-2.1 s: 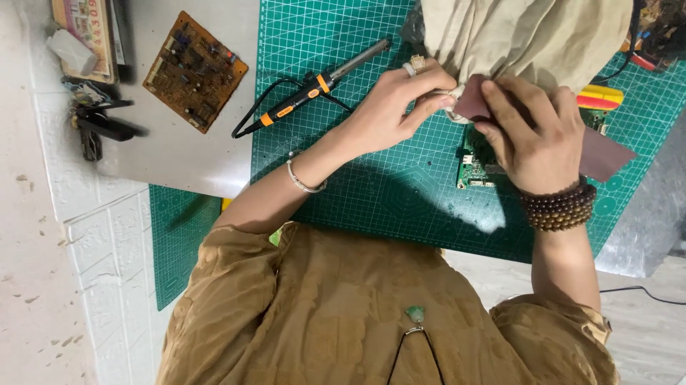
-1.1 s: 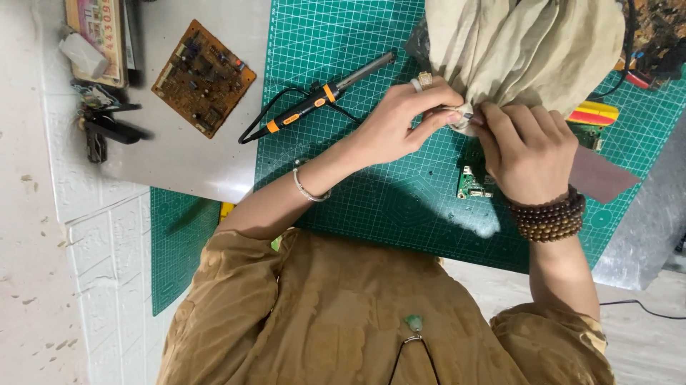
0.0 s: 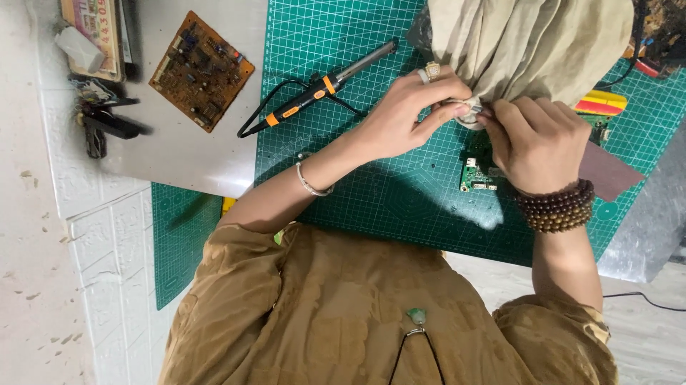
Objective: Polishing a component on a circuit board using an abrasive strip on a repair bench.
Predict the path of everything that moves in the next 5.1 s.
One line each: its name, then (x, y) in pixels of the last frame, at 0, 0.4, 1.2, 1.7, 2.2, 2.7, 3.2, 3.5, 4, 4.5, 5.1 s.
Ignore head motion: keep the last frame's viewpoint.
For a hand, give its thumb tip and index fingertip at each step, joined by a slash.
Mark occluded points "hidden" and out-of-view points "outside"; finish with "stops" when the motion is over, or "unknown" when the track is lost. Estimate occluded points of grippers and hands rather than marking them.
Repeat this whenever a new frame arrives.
maroon sandpaper strip: (602, 171) (605, 172) (600, 171) (601, 174) (609, 177) (608, 177) (606, 173) (606, 173) (609, 172) (615, 176) (584, 98)
beige cloth: (521, 49) (524, 50) (524, 49) (523, 52) (523, 50) (524, 49) (523, 58) (523, 60) (519, 68) (518, 69) (517, 76)
small metal soldering tip: (475, 108) (477, 109) (477, 106) (476, 107) (481, 107) (479, 108) (478, 110) (480, 109) (479, 109) (477, 108) (486, 96)
left hand: (466, 110)/(467, 110) (465, 109)/(465, 111) (465, 104)/(468, 105) (468, 107)/(469, 108) (466, 104)/(467, 108) (471, 107)/(473, 109) (470, 106)/(471, 110) (470, 108)/(474, 110) (468, 106)/(470, 107) (465, 106)/(468, 106) (460, 97)/(464, 95)
right hand: (478, 109)/(497, 114) (484, 109)/(503, 120) (479, 108)/(501, 117) (481, 106)/(500, 118) (483, 106)/(500, 112) (482, 107)/(501, 117) (483, 102)/(503, 119) (483, 104)/(502, 117) (476, 105)/(501, 119) (480, 105)/(503, 119) (559, 108)/(576, 66)

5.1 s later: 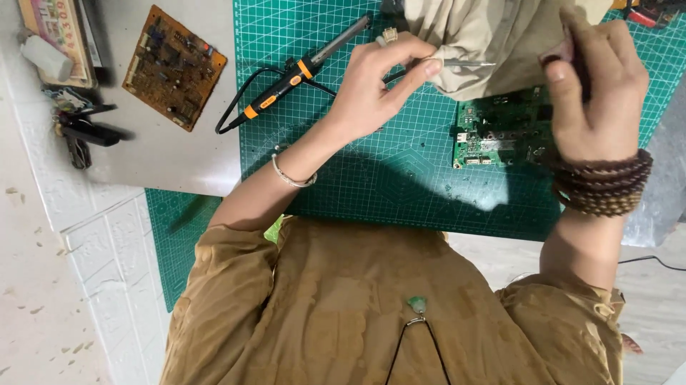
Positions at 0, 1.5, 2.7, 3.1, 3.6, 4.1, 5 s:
maroon sandpaper strip: (570, 56) (498, 77) (490, 61) (510, 50) (531, 46) (508, 56) (481, 65)
beige cloth: (495, 38) outside (510, 14) (483, 19) (485, 30) (478, 28) (458, 38)
small metal soldering tip: (465, 64) (450, 54) (448, 53) (454, 49) (453, 51) (455, 55) (445, 58)
left hand: (437, 68)/(443, 66) (433, 66)/(438, 62) (429, 56)/(430, 70) (428, 58)/(425, 74) (424, 60)/(427, 74) (429, 62)/(431, 64) (428, 67)/(433, 65)
right hand: (543, 69)/(560, 21) (483, 67)/(519, 49) (473, 61)/(490, 54) (480, 52)/(491, 45) (502, 44)/(505, 40) (487, 57)/(494, 55) (468, 55)/(482, 43)

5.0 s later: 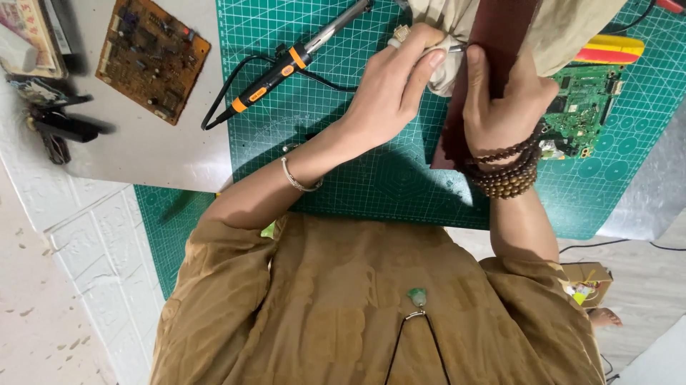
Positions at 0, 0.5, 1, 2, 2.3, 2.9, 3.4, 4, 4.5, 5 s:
maroon sandpaper strip: (495, 56) (499, 57) (501, 62) (512, 45) (505, 41) (490, 48) (488, 48) (488, 53) (488, 56) (494, 53)
beige cloth: (472, 26) (469, 25) (470, 31) (486, 13) outside outside outside outside outside outside
right hand: (482, 44)/(498, 29) (486, 41)/(503, 22) (484, 42)/(498, 31) (486, 40)/(510, 18) (474, 44)/outside (467, 49)/(494, 1) (470, 47)/(500, 2) (457, 55)/(492, 8) (467, 51)/(500, 5) (467, 51)/(498, 7)

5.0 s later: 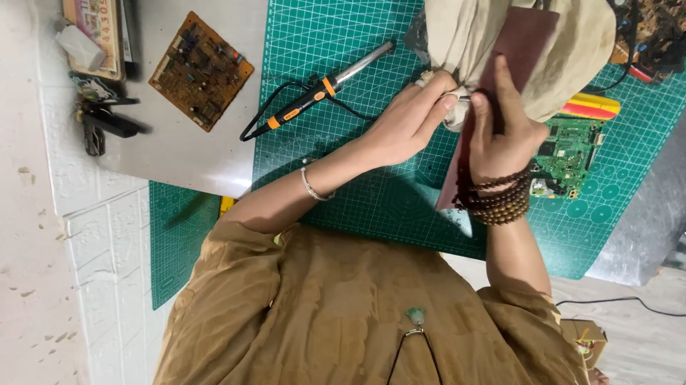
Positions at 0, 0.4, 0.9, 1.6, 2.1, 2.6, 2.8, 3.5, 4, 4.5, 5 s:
maroon sandpaper strip: (493, 98) (485, 99) (493, 93) (488, 98) (486, 99) (486, 100) (491, 98) (480, 99) (490, 99) (489, 98) (513, 98)
beige cloth: (549, 53) (540, 53) (544, 57) (533, 65) (533, 66) (534, 66) (538, 64) (532, 62) (538, 65) (536, 64) (497, 63)
small metal soldering tip: (462, 98) (460, 96) (464, 95) (461, 96) (460, 94) (461, 95) (463, 95) (460, 94) (464, 94) (461, 94) (474, 91)
right hand: (471, 95)/(497, 63) (467, 95)/(496, 62) (470, 94)/(498, 61) (465, 94)/(489, 63) (468, 94)/(492, 64) (465, 97)/(492, 66) (466, 99)/(487, 69) (465, 100)/(485, 68) (468, 101)/(486, 70) (467, 100)/(484, 70) (498, 91)/(519, 61)

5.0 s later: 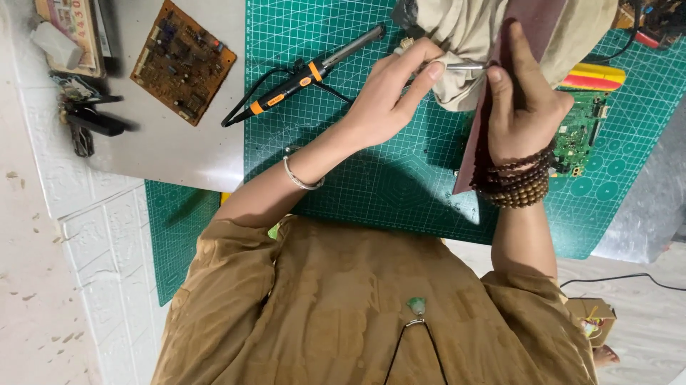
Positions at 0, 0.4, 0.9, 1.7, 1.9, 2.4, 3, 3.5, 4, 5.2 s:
left hand: (440, 69)/(444, 76) (445, 75)/(450, 71) (445, 80)/(446, 74) stops
right hand: (492, 65)/(513, 31) (505, 72)/(534, 27) (491, 73)/(579, 16) (485, 66)/(597, 15) (483, 73)/(514, 48) (475, 78)/(473, 77) (486, 71)/(492, 89) (489, 68)/(489, 86) (481, 70)/(484, 82) (491, 59)/(513, 57)

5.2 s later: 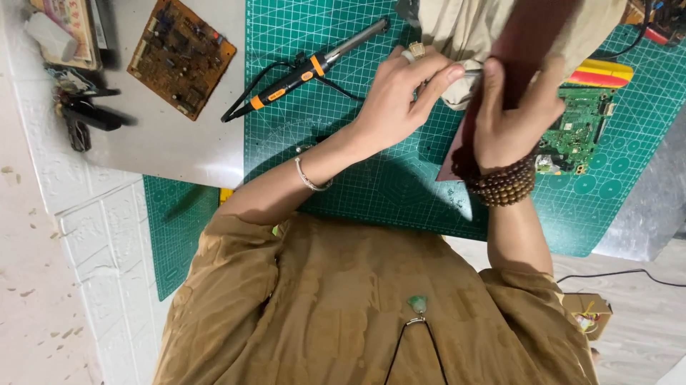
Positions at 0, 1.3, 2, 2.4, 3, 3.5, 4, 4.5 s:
maroon sandpaper strip: (512, 64) (514, 59) (495, 59) (494, 56) (479, 63) (502, 55) (504, 55) (493, 56)
beige cloth: (487, 34) (490, 26) (544, 24) (546, 19) (534, 20) (483, 21) (481, 27) (534, 28)
small metal soldering tip: (472, 72) (472, 68) (461, 74) (461, 74) (460, 62) (459, 52) (461, 59) (458, 62)
left hand: (455, 74)/(456, 79) (457, 80)/(463, 77) (457, 82)/(466, 76) (460, 84)/(468, 75) (447, 66)/(448, 65) (438, 60)/(444, 49) (442, 63)/(446, 57) (445, 68)/(449, 62)
right hand: (498, 54)/(521, 52) (483, 58)/(531, 30) (472, 66)/(522, 41) (475, 67)/(504, 61) (453, 99)/(481, 52) (475, 86)/(517, 64) (474, 79)/(480, 78) (472, 78)/(473, 89)

